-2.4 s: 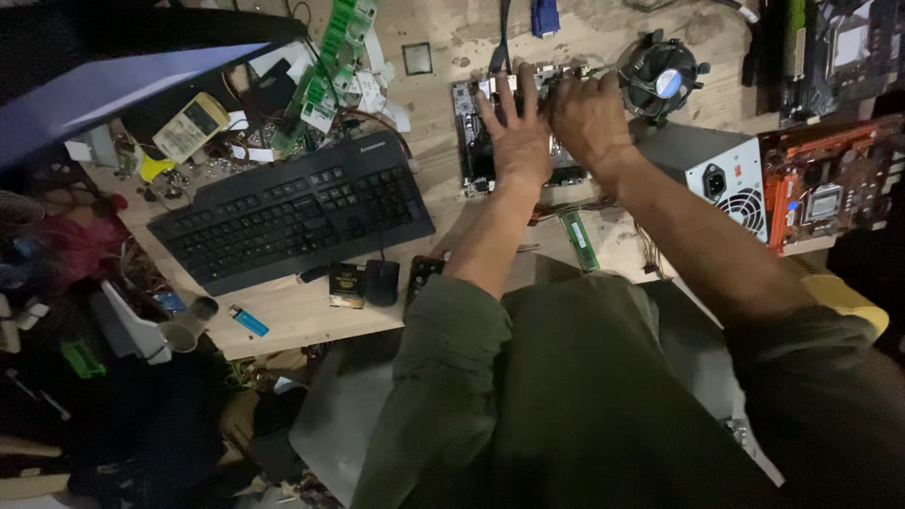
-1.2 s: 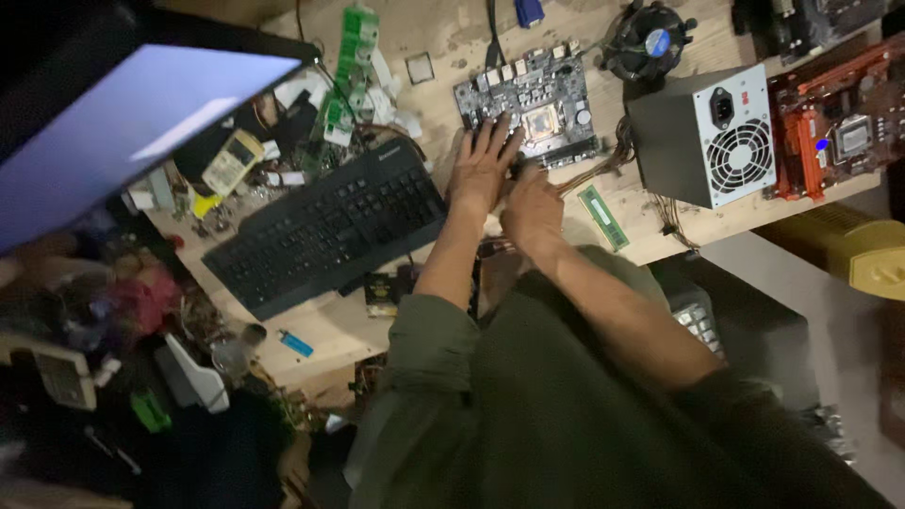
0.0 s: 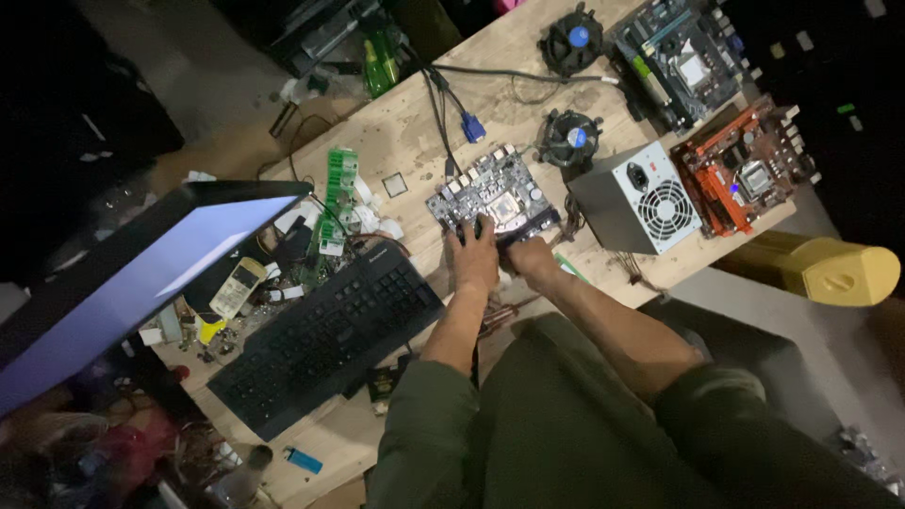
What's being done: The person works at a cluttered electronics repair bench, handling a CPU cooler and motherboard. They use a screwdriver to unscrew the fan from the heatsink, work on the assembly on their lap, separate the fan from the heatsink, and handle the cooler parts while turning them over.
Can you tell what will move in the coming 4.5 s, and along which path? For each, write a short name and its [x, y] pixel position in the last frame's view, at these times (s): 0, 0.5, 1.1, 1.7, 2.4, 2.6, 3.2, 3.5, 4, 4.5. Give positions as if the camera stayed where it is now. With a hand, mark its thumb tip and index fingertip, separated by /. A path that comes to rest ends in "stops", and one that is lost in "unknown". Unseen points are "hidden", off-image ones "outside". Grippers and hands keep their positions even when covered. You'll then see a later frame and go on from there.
black CPU cooler with blue label and silver heatsink: [570, 139] [570, 139] [552, 138] [601, 260] [522, 497] outside [548, 441] [573, 471] [574, 463] [574, 463]
red and white handled screwdriver: [498, 317] [498, 317] [498, 317] [498, 317] [498, 317] [498, 317] [619, 401] [589, 434] [634, 422] [606, 447]
multicolored power supply cable bundle: [566, 226] [567, 232] [545, 256] [545, 256] [545, 256] [545, 256] hidden hidden hidden hidden
left hand: [488, 260]/[483, 232] [482, 256]/[481, 221] [487, 388]/[472, 372] [570, 329]/[518, 284] [473, 459]/[489, 449] [497, 467]/[503, 450] [533, 414]/[535, 407] [554, 436]/[553, 423] [529, 424]/[533, 425] [571, 421]/[572, 413]
right hand: [508, 245]/[510, 260] [514, 263]/[517, 256] [552, 178]/[538, 95] [647, 224]/[565, 224] [578, 442]/[552, 413] [544, 340]/[527, 316] [605, 394]/[608, 390] [585, 427]/[574, 417] [641, 410]/[636, 405] [600, 437]/[608, 423]

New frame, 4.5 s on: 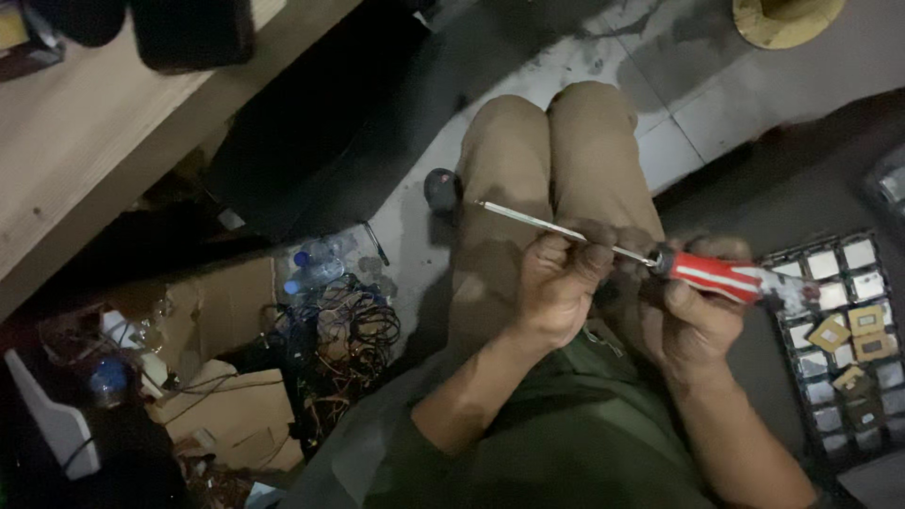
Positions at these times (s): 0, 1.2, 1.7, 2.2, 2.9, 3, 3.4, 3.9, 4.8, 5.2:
black CPU cooler with blue label and silver heatsink: [611, 290] [611, 290] [583, 280] [563, 306] [550, 319] [549, 322] [554, 332] [569, 339] [547, 348] [548, 341]
red and white handled screwdriver: [700, 273] [605, 400] [647, 303] [632, 281] [628, 334] [626, 340] [666, 336] [656, 352] [646, 360] [643, 362]
left hand: [604, 253]/[609, 237] [605, 399]/[630, 385] [569, 243]/[567, 235] [551, 230]/[577, 230] [564, 283]/[570, 272] [568, 286]/[574, 278] [579, 304]/[582, 297] [586, 321]/[581, 309] [573, 328]/[562, 318] [582, 329]/[573, 314]
right hand: [679, 283]/[706, 254] [665, 416]/[614, 400] [646, 258]/[661, 208] [593, 261]/[591, 254] [626, 300]/[620, 270] [633, 313]/[624, 279] [696, 326]/[689, 300] [604, 328]/[620, 322] [590, 338]/[613, 329] [591, 336]/[615, 333]

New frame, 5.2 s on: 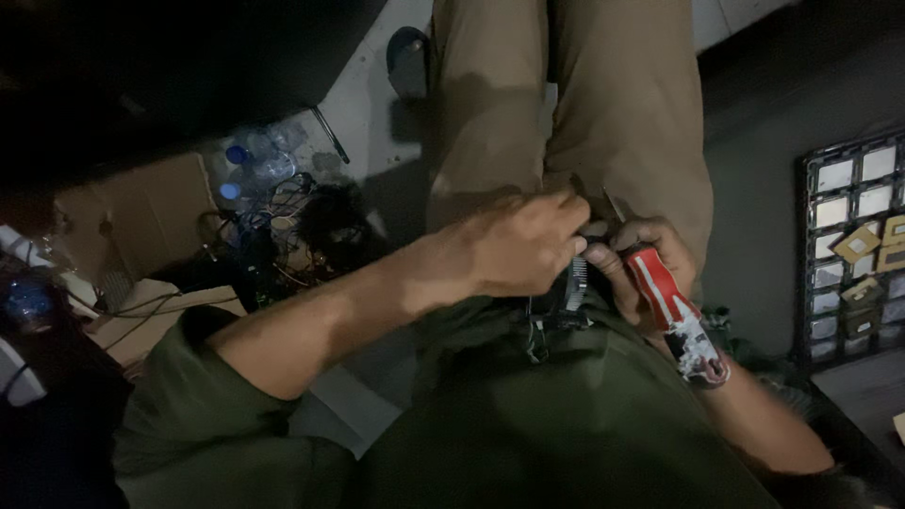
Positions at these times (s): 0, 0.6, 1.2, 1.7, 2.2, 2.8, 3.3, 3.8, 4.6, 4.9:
black CPU cooler with blue label and silver heatsink: [567, 287] [578, 280] [589, 284] [588, 279] [589, 281] [587, 286] [590, 281] [578, 281] stops
red and white handled screwdriver: [660, 288] [680, 283] [786, 247] [773, 250] [690, 321] [723, 227] [772, 174] [764, 328] [708, 340] [709, 340]
left hand: [585, 246]/[575, 227] [589, 241]/[572, 228] [617, 239]/[615, 235] [612, 230]/[611, 231] [616, 234]/[608, 234] [611, 240]/[594, 240] [607, 238]/[597, 237] [594, 233]/[595, 236] [605, 237]/[603, 238] [607, 237]/[604, 239]
right hand: [591, 251]/[618, 247] [613, 248]/[630, 234] [685, 239]/[682, 239] [669, 248]/[672, 236] [638, 277]/[638, 265] [635, 251]/[648, 245] [666, 222]/[669, 214] [664, 280]/[676, 280] [627, 285]/[642, 268] [619, 268]/[635, 260]

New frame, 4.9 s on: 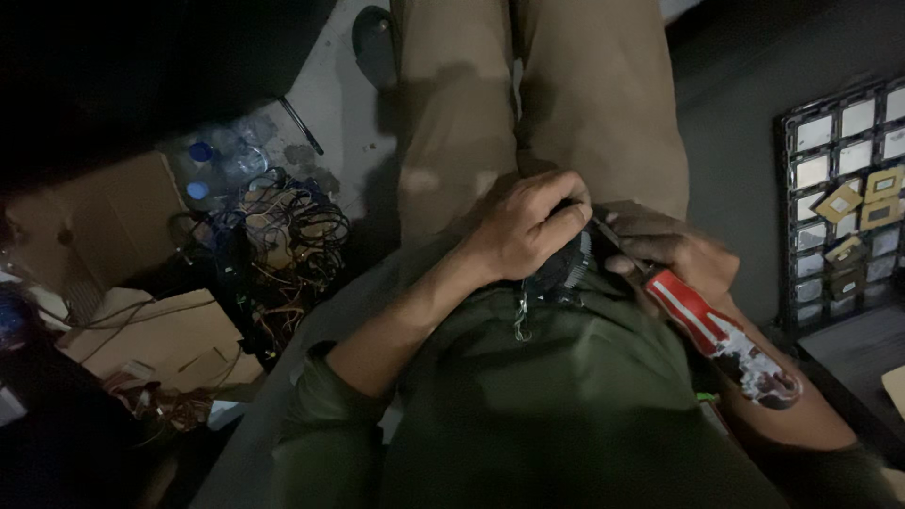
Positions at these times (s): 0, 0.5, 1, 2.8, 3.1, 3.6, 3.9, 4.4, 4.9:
black CPU cooler with blue label and silver heatsink: [561, 262] [566, 263] [567, 267] [462, 222] [471, 210] [444, 171] [418, 19] [393, 31] [424, 55]
red and white handled screwdriver: [690, 311] [656, 307] [701, 204] hidden hidden outside outside outside outside
left hand: [583, 212]/[581, 214] [589, 213]/[578, 211] [592, 224]/[582, 214] [444, 173]/[459, 171] [462, 160]/[472, 160] [419, 102]/[436, 108] outside outside outside
right hand: [599, 244]/[616, 234] [618, 259]/[626, 253] [624, 228]/[647, 226] unknown

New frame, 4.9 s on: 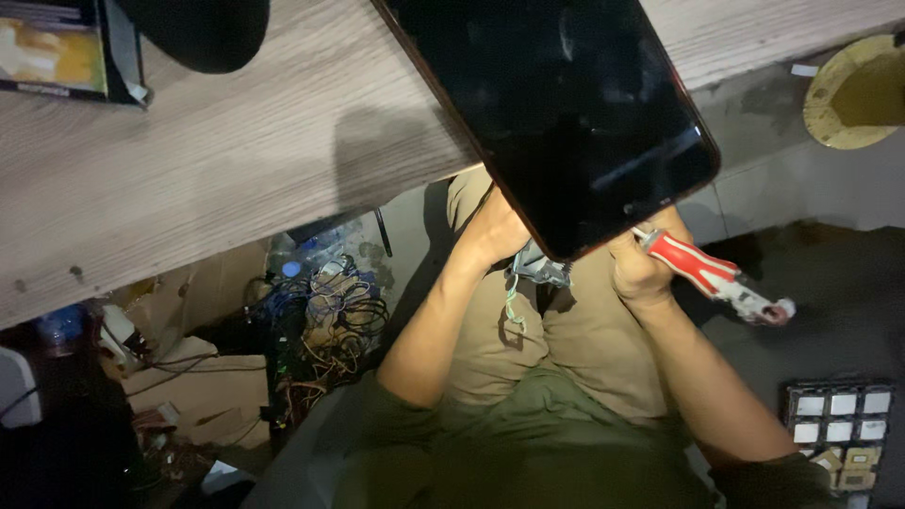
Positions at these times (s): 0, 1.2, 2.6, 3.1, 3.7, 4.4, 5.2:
black CPU cooler with blue label and silver heatsink: [539, 264] [553, 259] [544, 343] [546, 394] [518, 368] [530, 375] [607, 149]
red and white handled screwdriver: [693, 263] [664, 253] hidden hidden outside stops
left hand: [549, 197]/[554, 194] [587, 205]/[583, 176] [533, 304]/[546, 301] [537, 382]/[533, 368] [487, 337]/[493, 314] [517, 334]/[530, 337] outside
right hand: [609, 223]/[619, 200] [601, 240]/[604, 224] [772, 105]/[798, 65] [550, 361]/[550, 354] [527, 360]/[521, 342] [546, 351]/[540, 335] [715, 106]/[675, 136]

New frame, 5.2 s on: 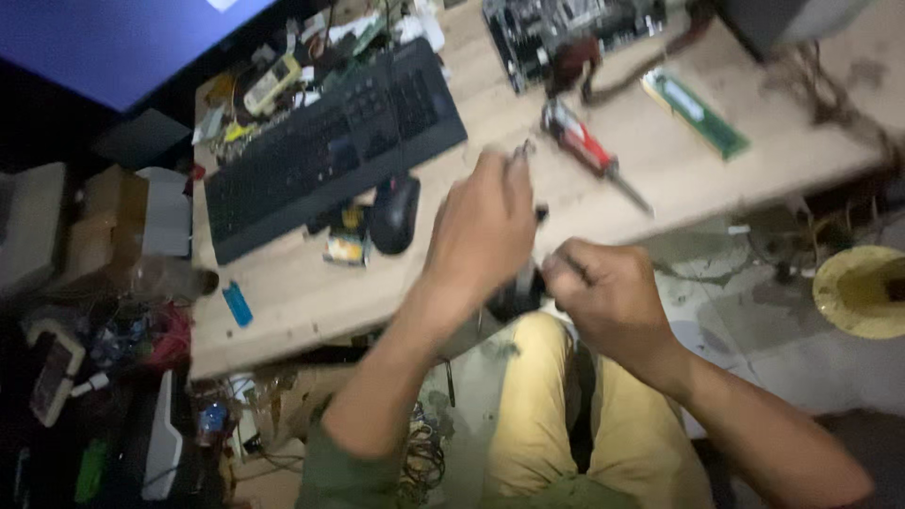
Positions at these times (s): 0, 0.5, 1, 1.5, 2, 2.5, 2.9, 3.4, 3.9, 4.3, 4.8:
black CPU cooler with blue label and silver heatsink: [520, 283] [517, 170] hidden hidden hidden [482, 165] stops
left hand: [518, 173]/[507, 185] [537, 119]/[536, 129] outside outside outside unknown
right hand: [561, 271]/[562, 284] [858, 282]/[844, 269] outside outside outside unknown

